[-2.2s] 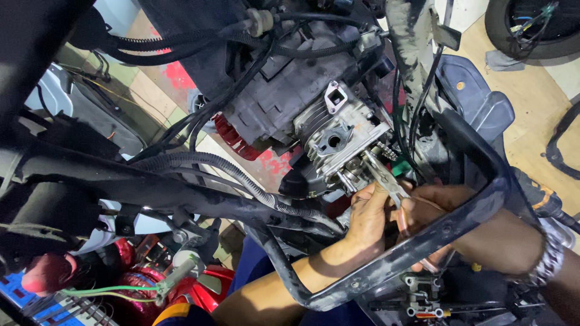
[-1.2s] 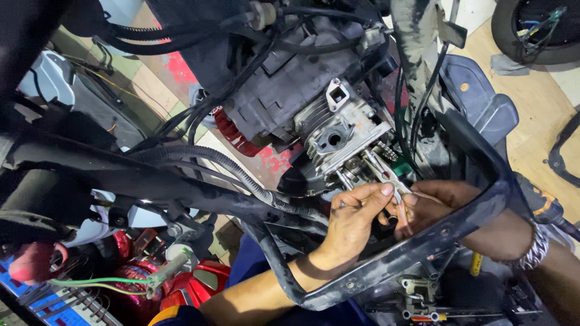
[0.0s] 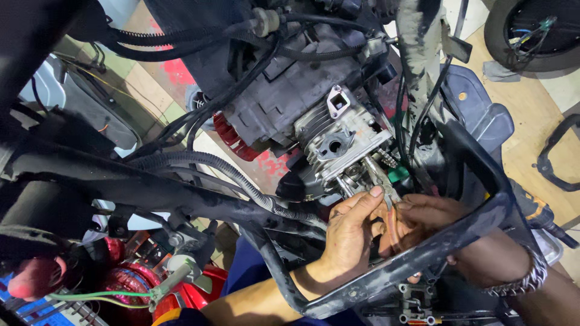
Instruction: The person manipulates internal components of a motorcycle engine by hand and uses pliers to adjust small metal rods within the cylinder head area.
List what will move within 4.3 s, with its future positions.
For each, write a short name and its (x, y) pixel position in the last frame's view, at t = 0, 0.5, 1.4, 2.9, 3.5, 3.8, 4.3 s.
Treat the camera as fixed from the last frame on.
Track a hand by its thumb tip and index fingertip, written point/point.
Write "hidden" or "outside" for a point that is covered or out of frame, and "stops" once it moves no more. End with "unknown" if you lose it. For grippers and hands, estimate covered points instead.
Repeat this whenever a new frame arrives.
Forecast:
left hand: (373, 191)/(391, 207) (367, 184)/(391, 188) (370, 180)/(393, 188) (371, 182)/(389, 192) stops
right hand: (421, 215)/(399, 211) (407, 215)/(385, 227) (410, 222)/(386, 216) (391, 210)/(374, 231) (398, 201)/(376, 227) (396, 200)/(379, 226) (399, 216)/(382, 229)

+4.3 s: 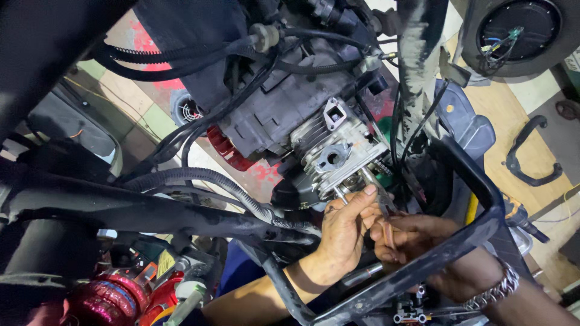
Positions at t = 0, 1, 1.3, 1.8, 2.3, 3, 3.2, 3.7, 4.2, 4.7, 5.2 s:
long-nose pliers with reddish-brown handles: (386, 209) (402, 270) (388, 273) (427, 282) (412, 291) stops
left hand: (367, 189)/(382, 201) (387, 235)/(394, 249) (372, 242)/(380, 232) (343, 268)/(350, 247) (315, 278)/(322, 270) (383, 186)/(377, 177) (403, 181)/(437, 163) (393, 186)/(397, 170) (406, 177)/(435, 158) (358, 206)/(353, 197) (323, 246)/(321, 238)
right hand: (396, 224)/(380, 237) (406, 283)/(392, 295) (392, 300)/(378, 294) (403, 291)/(442, 296) (372, 196)/(422, 163) (383, 189)/(430, 156) (382, 183)/(431, 160) (384, 186)/(433, 168) (382, 188)/(430, 172) (382, 189)/(416, 180) (372, 183)/(376, 184)

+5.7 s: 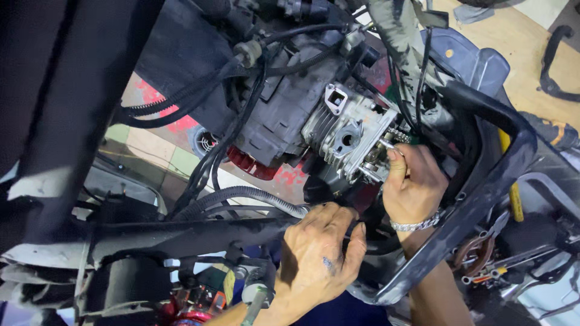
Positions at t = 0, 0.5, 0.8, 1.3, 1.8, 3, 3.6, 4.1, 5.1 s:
left hand: (360, 229)/(352, 220) (364, 235)/(353, 227) (366, 238)/(354, 233) (370, 240)/(360, 230) stops
right hand: (394, 147)/(396, 148) (394, 149)/(397, 149) (397, 155)/(397, 156) (399, 158)/(401, 151) (404, 152)/(402, 150) (399, 172)/(402, 171) (394, 161)/(446, 144) (404, 151)/(427, 142) (405, 166)/(416, 169)

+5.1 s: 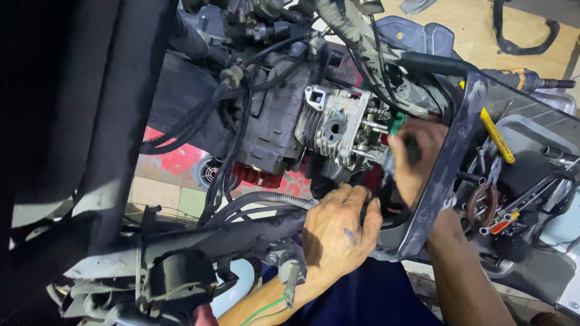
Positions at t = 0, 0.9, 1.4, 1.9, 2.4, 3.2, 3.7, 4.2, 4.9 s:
right hand: (389, 136)/(400, 136) (361, 155)/(364, 153) (366, 155)/(368, 157) (364, 161)/(373, 151) (370, 155)/(374, 155) (361, 153)/(365, 152) (366, 156)/(371, 154) (376, 158)/(381, 154) (392, 140)/(396, 137)

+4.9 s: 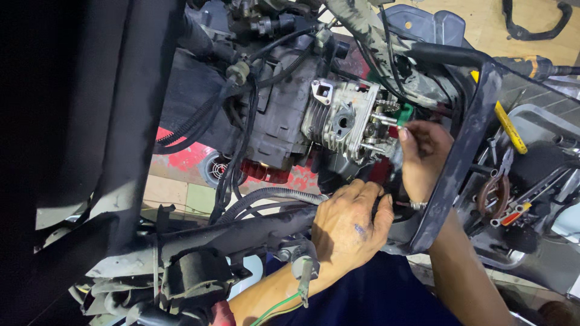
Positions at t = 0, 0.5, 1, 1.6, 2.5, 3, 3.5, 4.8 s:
left hand: (389, 200)/(378, 196) (388, 200)/(378, 196) (389, 199)/(378, 195) (390, 199)/(380, 194) (391, 203)/(382, 202) (395, 227)/(391, 215) (193, 272)/(193, 263) outside
right hand: (403, 133)/(407, 130) (412, 125)/(415, 119) (377, 120)/(381, 109) (391, 124)/(393, 114) (475, 201)/(485, 199) (460, 221)/(473, 215) (277, 259)/(270, 247) outside

